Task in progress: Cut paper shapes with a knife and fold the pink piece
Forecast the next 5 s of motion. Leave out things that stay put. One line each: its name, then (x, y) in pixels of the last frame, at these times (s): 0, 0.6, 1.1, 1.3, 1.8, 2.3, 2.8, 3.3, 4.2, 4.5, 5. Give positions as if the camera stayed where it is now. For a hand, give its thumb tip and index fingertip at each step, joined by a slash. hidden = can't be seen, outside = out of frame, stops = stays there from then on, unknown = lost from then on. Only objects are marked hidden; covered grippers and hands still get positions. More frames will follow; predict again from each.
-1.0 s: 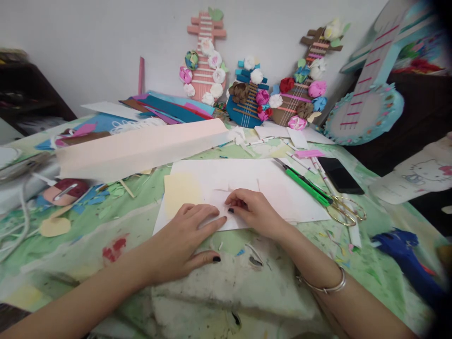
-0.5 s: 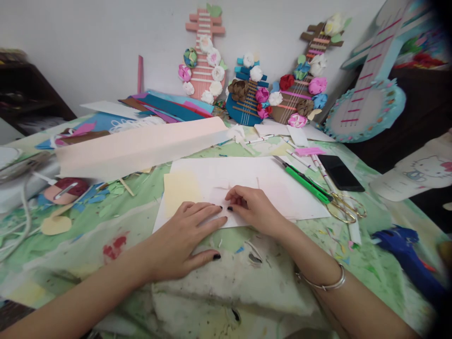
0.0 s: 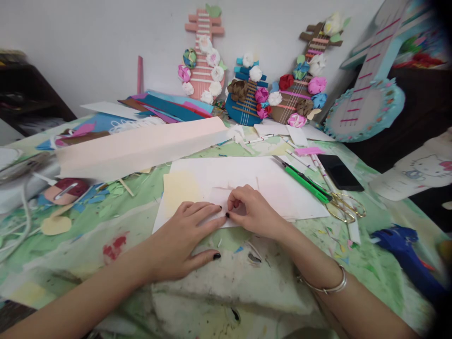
left hand: (216, 252)/(229, 220) (217, 251)/(228, 223) (218, 251)/(230, 218) (218, 252)/(230, 220) (216, 253)/(228, 224) (215, 254)/(228, 223) (219, 253)/(229, 225) (209, 205)/(216, 195) (214, 207)/(216, 208) (215, 207)/(218, 203) (216, 207)/(219, 204)
right hand: (232, 212)/(231, 211) (244, 206)/(242, 206) (236, 208)/(239, 208) (235, 207)/(239, 209) (238, 206)/(242, 207) (239, 206)/(243, 206) (244, 206)/(245, 204) (235, 217)/(224, 221) (236, 225)/(222, 228) (235, 226)/(222, 231) (236, 227)/(224, 233)

